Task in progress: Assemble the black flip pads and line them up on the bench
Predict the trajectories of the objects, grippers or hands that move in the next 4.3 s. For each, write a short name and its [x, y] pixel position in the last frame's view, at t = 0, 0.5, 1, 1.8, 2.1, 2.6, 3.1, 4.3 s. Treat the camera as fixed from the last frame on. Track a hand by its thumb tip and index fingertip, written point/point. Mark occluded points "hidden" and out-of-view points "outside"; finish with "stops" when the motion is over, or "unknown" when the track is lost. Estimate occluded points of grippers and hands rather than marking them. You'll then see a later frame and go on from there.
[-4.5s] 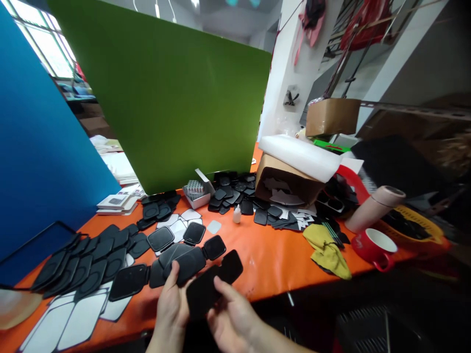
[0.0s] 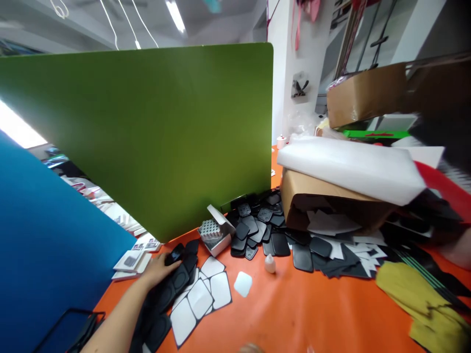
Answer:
black flip pad with silver plate: [173, 258] [138, 277] outside outside outside outside outside outside
black flip pad with silver plate: [179, 278] [166, 271] [229, 326] outside outside outside outside outside
left hand: [179, 260]/[171, 257] [144, 270]/[139, 264] [195, 348]/[194, 322] outside outside outside outside [174, 336]/[156, 325]

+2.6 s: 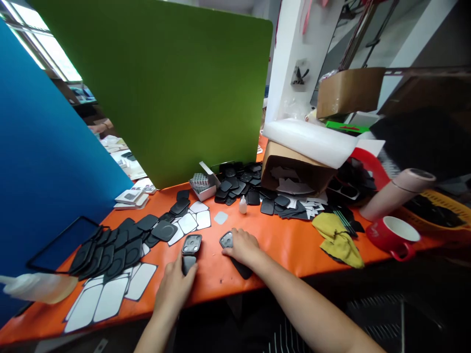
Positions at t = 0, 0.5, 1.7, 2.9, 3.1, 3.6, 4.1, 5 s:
black flip pad with silver plate: [235, 255] [227, 276] [215, 258] stops
black flip pad: [163, 232] [163, 232] [160, 232] [232, 283] [234, 284] [231, 283] [235, 281] hidden
left hand: [196, 261]/[185, 251] [229, 283]/[231, 271] [167, 233]/[153, 228] [239, 300]/[242, 286] [239, 292]/[239, 279] [237, 287]/[238, 281] [241, 291]/[241, 284] unknown
right hand: [224, 252]/[231, 235] [230, 247]/[226, 252] [227, 246]/[223, 243] [217, 240]/[221, 252] [219, 240]/[223, 250] [230, 249]/[234, 255] [237, 246]/[240, 256] [372, 180]/[375, 175]

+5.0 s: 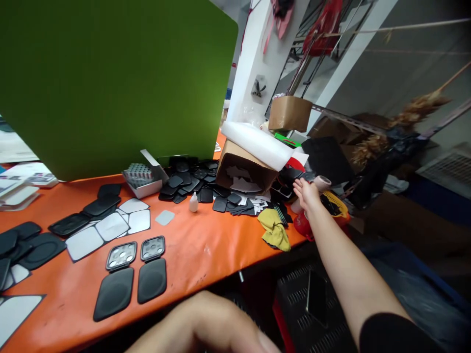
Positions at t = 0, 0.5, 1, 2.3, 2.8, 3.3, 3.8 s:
black flip pad: [82, 217] [82, 217] [82, 217] [162, 279] [153, 278] [170, 288] [176, 275]
right hand: [300, 183]/[302, 179] [285, 204]/[292, 199] [220, 254]/[219, 240] [187, 253]/[181, 264] [183, 280]/[173, 280] [179, 255]/[178, 256] [190, 241]/[191, 252]

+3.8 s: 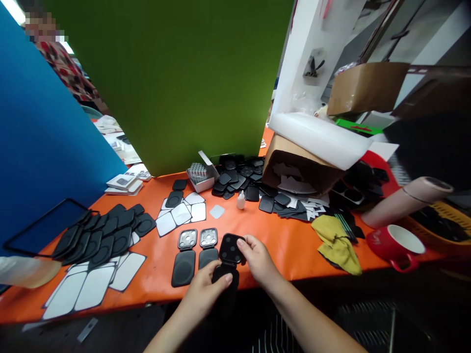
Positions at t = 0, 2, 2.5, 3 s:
black flip pad: [227, 270] [289, 257] stops
black flip pad: [175, 194] [228, 278] [240, 297] [270, 276]
right hand: [239, 240]/[240, 251] [228, 273]/[225, 276] [241, 253]/[238, 270] [272, 239]/[273, 250]

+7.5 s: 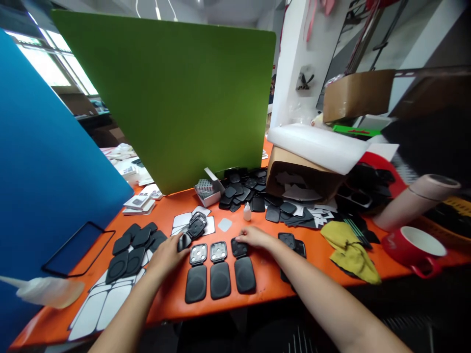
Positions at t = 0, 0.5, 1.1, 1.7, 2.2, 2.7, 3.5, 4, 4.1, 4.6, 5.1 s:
black flip pad with silver plate: [188, 235] [219, 267] [260, 259] [265, 257] [262, 253] stops
black flip pad: [195, 227] [195, 227] [195, 227] [189, 230] [270, 271] [275, 282] [283, 300] [241, 309] [209, 300] [173, 272] [172, 279]
black flip pad: hidden hidden hidden [190, 226] [190, 226] [190, 226] [190, 226] [190, 226] [190, 226] [190, 226] [237, 282]
left hand: [189, 247]/[185, 233] [215, 271]/[215, 262] [212, 263]/[213, 255] [182, 232]/[177, 232] unknown
right hand: [238, 238]/[242, 240] [228, 239]/[227, 248] [255, 233]/[255, 240] [260, 234]/[258, 232] [250, 255]/[247, 262] [367, 319]/[358, 307] [318, 289]/[308, 282] [255, 273]/[254, 291] [244, 278]/[240, 287] [246, 286]/[241, 287] [257, 265]/[251, 265]

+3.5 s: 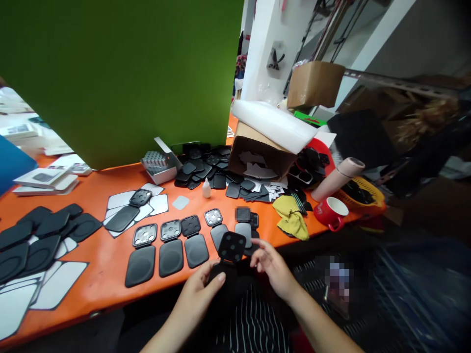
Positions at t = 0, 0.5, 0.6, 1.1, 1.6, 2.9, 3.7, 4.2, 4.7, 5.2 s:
black flip pad: [255, 227] [255, 227] [255, 227] [255, 227] [255, 227] [266, 240] [277, 237] [277, 237] [277, 237] hidden
black flip pad: [243, 227] [243, 227] [243, 227] [243, 227] [243, 227] [264, 222] [268, 216] stops
black flip pad: [227, 267] [181, 285] [147, 283] [103, 262] [94, 271] stops
black flip pad: [127, 213] [127, 213] [127, 213] [127, 213] [188, 260] [237, 228] [233, 228] stops
black flip pad: hidden hidden hidden [6, 259] [6, 259] [6, 259] [7, 261] [160, 265] [178, 265] [255, 229]
left hand: [224, 274]/[227, 261] [179, 293]/[187, 274] [141, 284]/[149, 269] [125, 220]/[118, 212] [171, 260]/[176, 248] [239, 238]/[232, 218] [16, 251]/[7, 255] [158, 270]/[164, 262] [187, 272]/[191, 267] [126, 250]/[132, 241]
right hand: [263, 252]/[255, 248] [204, 248]/[203, 264] [192, 254]/[188, 264] [194, 262]/[190, 263] [207, 239]/[202, 241] [260, 221]/[266, 203] [252, 230]/[258, 217] [175, 237]/[175, 227] [190, 237]/[187, 230] [253, 207]/[252, 205]

